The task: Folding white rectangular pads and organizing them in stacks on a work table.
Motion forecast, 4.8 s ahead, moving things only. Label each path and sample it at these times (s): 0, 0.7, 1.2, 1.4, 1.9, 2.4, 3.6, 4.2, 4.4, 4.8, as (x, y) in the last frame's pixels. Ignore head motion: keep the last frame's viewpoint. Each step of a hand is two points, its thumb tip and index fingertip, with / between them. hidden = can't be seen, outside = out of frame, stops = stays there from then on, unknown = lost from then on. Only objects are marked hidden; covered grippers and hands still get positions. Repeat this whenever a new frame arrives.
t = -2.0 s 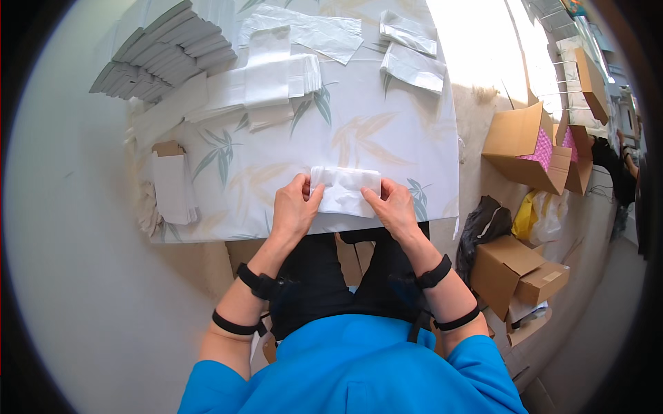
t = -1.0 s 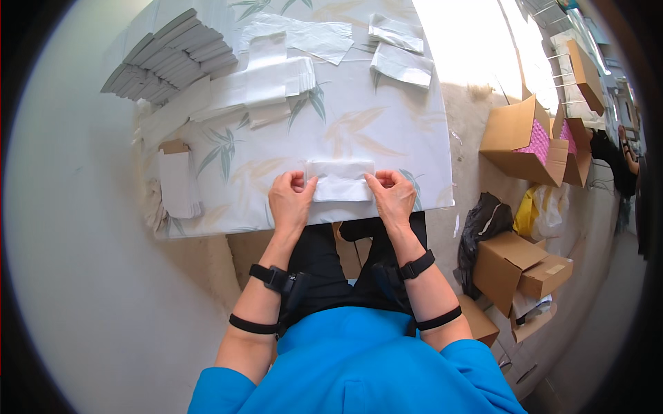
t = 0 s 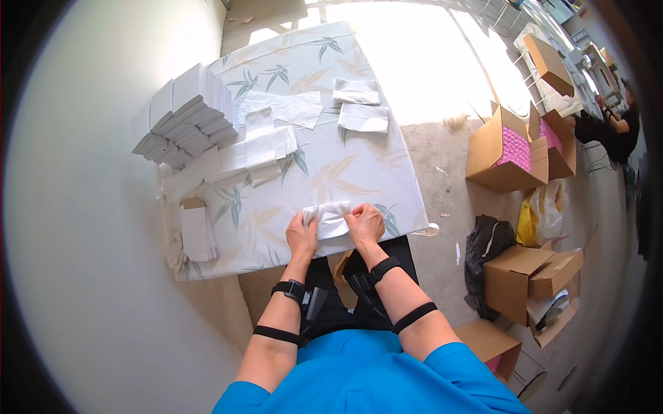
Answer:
small folded white fabric pad: (328, 219) (336, 200) (359, 153) (369, 151) (359, 148) stops
bundle of long white fabric pads: (261, 146) (261, 146) (261, 146) (261, 146) (261, 146) (262, 143) (343, 292) (337, 296) (342, 292) (348, 276)
left hand: (317, 217)/(308, 219) (319, 194)/(323, 190) (344, 148)/(337, 147) (351, 143)/(339, 136) (263, 176)/(250, 182) (271, 178)/(265, 182) (306, 266)/(311, 255) (296, 297)/(301, 289) (297, 292)/(303, 286) (302, 276)/(305, 271)
right hand: (348, 214)/(356, 214) (391, 186)/(344, 192) (381, 154)/(382, 153) (389, 150)/(397, 150) (293, 178)/(297, 178) (287, 178)/(296, 179) (380, 290)/(376, 285) (381, 279)/(378, 275) (387, 274)/(385, 271) (391, 257)/(389, 254)

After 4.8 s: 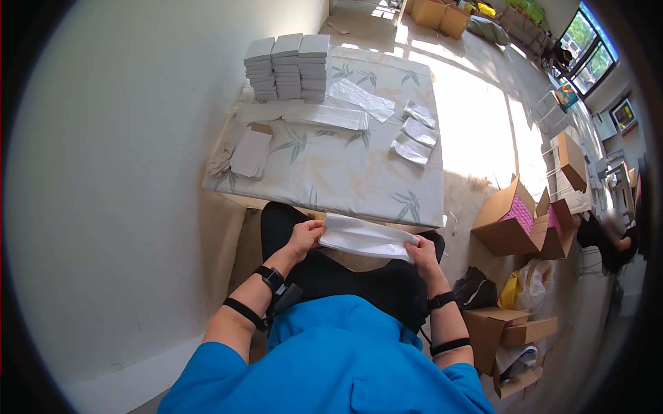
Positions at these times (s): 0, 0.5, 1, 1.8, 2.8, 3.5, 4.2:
bundle of long white fabric pads: (368, 238) (366, 182) (371, 187) (367, 189) (345, 149) stops
single long white fabric pad: hidden hidden hidden hidden hidden (345, 151) (351, 169)
left hand: (326, 224)/(330, 223) (328, 179)/(329, 181) (332, 188)/(329, 186) (332, 189)/(325, 189) (310, 155)/(301, 152) (318, 149)/(308, 145) (320, 165)/(328, 164)
right hand: (405, 241)/(403, 239) (403, 188)/(403, 187) (403, 196)/(403, 195) (402, 194)/(402, 193) (353, 155)/(357, 149) (349, 161)/(351, 159) (386, 170)/(373, 166)

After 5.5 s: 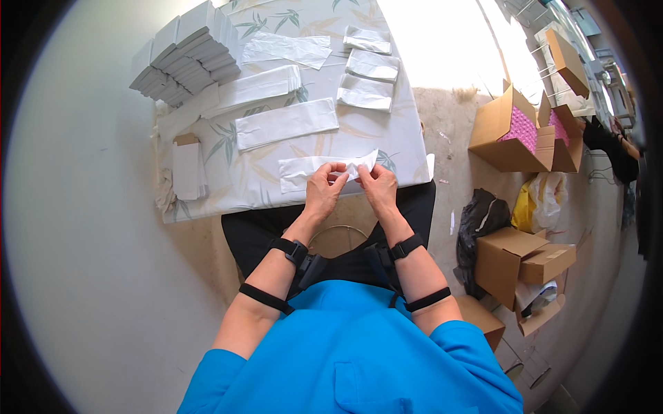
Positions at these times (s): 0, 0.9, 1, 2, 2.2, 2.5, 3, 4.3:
single long white fabric pad: (329, 170) (323, 168) (325, 166) (335, 166) (332, 167) (330, 163) (326, 167) (363, 158)
left hand: (346, 174)/(343, 170) (361, 167)/(357, 169) (362, 167)/(357, 169) (274, 164)/(284, 166) (309, 167)/(285, 166) (257, 172)/(246, 168) (237, 182)/(230, 179) (337, 154)/(331, 140)
right hand: (360, 167)/(361, 172) (372, 167)/(365, 166) (372, 167)/(366, 166) (377, 155)/(378, 166) (370, 162)/(378, 165) (407, 159)/(413, 164) (419, 155)/(424, 160) (367, 163)/(380, 148)

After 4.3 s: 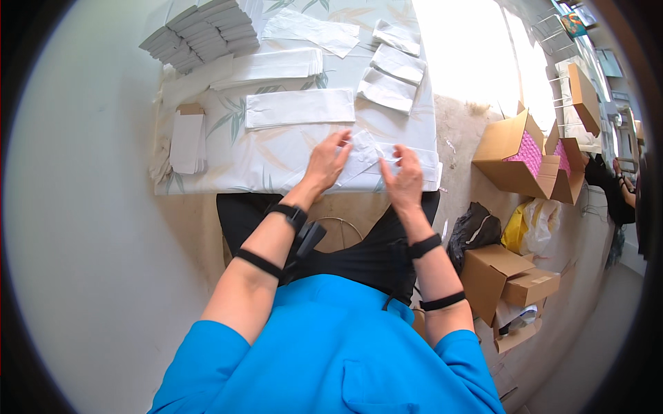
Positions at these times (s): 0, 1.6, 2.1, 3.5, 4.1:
single long white fabric pad: (377, 157) (331, 151) (347, 157) stops
left hand: (352, 148)/(348, 132) (319, 203)/(317, 166) (325, 203)/(325, 165) unknown
right hand: (381, 162)/(396, 150) (376, 150)/(380, 150) (388, 157)/(392, 155) (329, 180)/(336, 151) (363, 176)/(375, 151)

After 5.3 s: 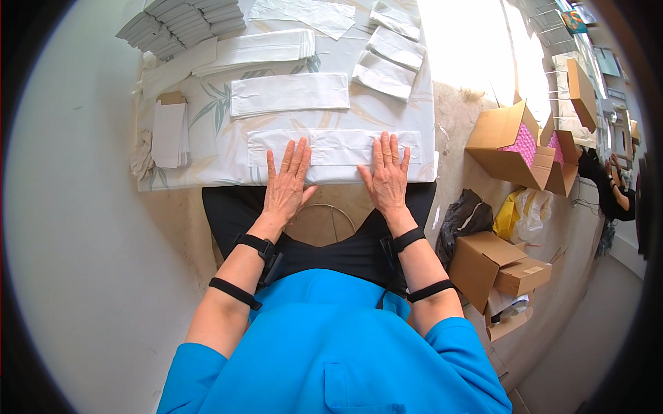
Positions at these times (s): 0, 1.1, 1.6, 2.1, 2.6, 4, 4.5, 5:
single long white fabric pad: (334, 147) (334, 147) (331, 146) (328, 147) (332, 146) (343, 147) (354, 147) (353, 143)
left hand: (314, 190)/(309, 146) (316, 193)/(298, 142) (315, 195)/(299, 147) (313, 192)/(296, 146) (254, 154)/(239, 153) (273, 149)/(271, 149) (292, 145)/(291, 144) (294, 148)/(298, 141)
right hand: (360, 167)/(379, 139) (353, 173)/(368, 139) (326, 176)/(338, 140) (323, 175)/(334, 139) (318, 168)/(311, 150) (309, 175)/(311, 154) (336, 134)/(328, 143) (355, 132)/(358, 136)

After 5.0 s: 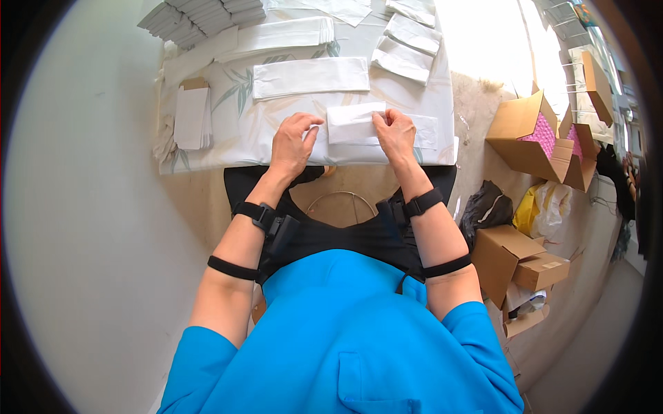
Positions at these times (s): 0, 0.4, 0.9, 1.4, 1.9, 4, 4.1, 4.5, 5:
left hand: (316, 128)/(320, 122) (328, 129)/(331, 121) (328, 136)/(330, 124) (328, 136)/(329, 123) (343, 164)/(349, 130) (322, 185)/(329, 141) (322, 185)/(329, 140) (339, 150)/(344, 133) (349, 132)/(346, 134)
right hand: (375, 114)/(378, 119) (377, 120)/(382, 126) (382, 130)/(386, 134) (383, 126)/(391, 133) (381, 133)/(392, 141) (382, 125)/(393, 137) (381, 125)/(393, 137) (378, 121)/(388, 132) (385, 134)/(397, 137)

